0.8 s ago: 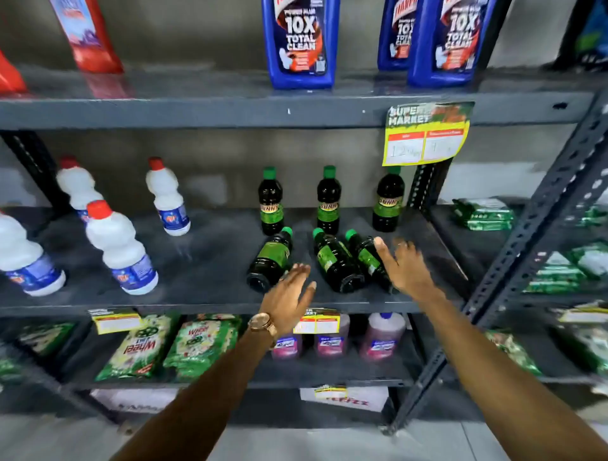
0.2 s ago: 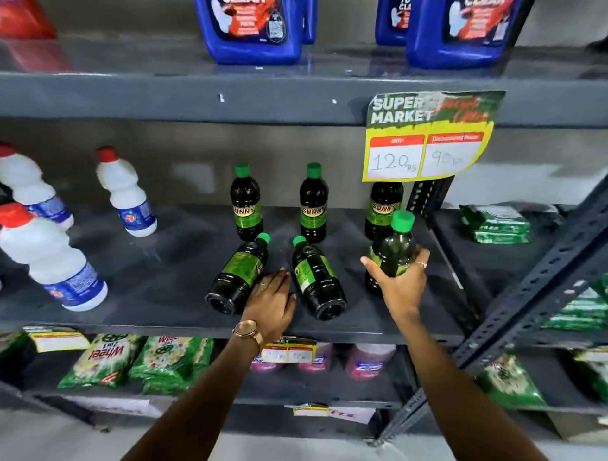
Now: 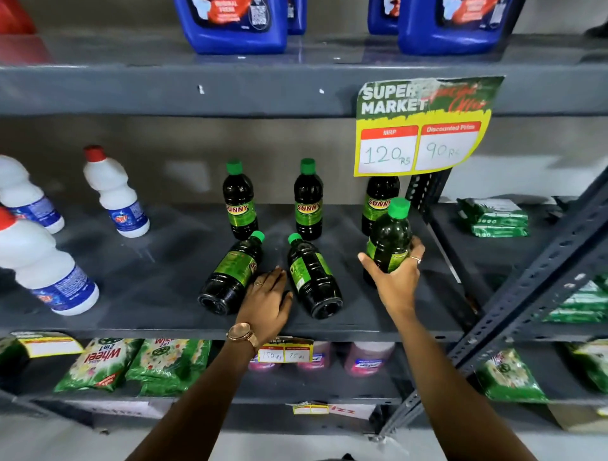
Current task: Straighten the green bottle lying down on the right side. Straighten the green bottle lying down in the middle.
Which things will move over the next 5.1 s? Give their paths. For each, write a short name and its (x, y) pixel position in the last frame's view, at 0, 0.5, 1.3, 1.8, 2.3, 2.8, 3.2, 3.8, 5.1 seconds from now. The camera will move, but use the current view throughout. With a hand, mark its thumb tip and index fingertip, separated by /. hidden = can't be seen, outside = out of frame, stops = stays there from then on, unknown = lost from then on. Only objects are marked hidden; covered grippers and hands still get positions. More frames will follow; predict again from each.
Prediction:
dark bottle with green cap and label: (388, 243) (391, 241) (393, 239) (407, 285) (386, 294) (408, 285) stops
dark bottle with green cap and label: (313, 277) (313, 277) (313, 277) (313, 277) (313, 277) (310, 276) (310, 254) (318, 240) (315, 270)
left hand: (289, 292)/(284, 268) (290, 291)/(283, 266) (290, 291)/(283, 267) (290, 294)/(284, 271) (267, 310)/(264, 281) (188, 265)/(193, 251) (198, 275)/(199, 258) (206, 270)/(202, 247) (205, 274)/(202, 250)
right hand: (362, 262)/(401, 242) (362, 270)/(397, 247) (366, 271)/(402, 255) (376, 315)/(415, 297) (352, 325)/(407, 306) (292, 273)/(325, 268) (288, 260)/(313, 259) (285, 262)/(327, 249) (287, 301)/(321, 289)

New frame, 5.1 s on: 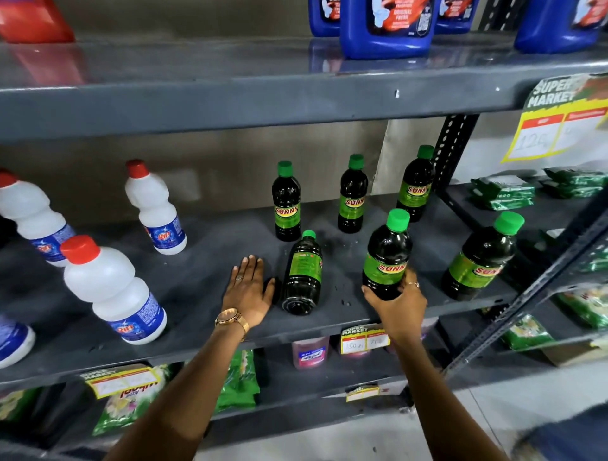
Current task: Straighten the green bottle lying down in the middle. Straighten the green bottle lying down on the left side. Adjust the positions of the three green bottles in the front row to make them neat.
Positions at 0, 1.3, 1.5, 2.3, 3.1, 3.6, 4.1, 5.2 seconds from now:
dark bottle with green cap and label: (388, 257) (396, 268) (396, 268) (396, 268) (396, 268) (396, 268) (396, 268) (381, 270)
dark bottle with green cap and label: (303, 273) (302, 272) (299, 269) (302, 239) (308, 275) (310, 279) stops
left hand: (269, 278)/(257, 256) (259, 286)/(237, 263) (259, 285)/(236, 262) (261, 284)/(237, 261) (261, 286)/(239, 262) (260, 286)/(238, 262) (258, 295)/(234, 274) (410, 313)/(373, 287)
right hand: (363, 290)/(390, 274) (280, 258)/(313, 274) (282, 262)/(303, 271) (277, 271)/(311, 247) (288, 317)/(314, 289) (298, 335)/(320, 290) (313, 343)/(330, 292) (451, 305)/(469, 267)

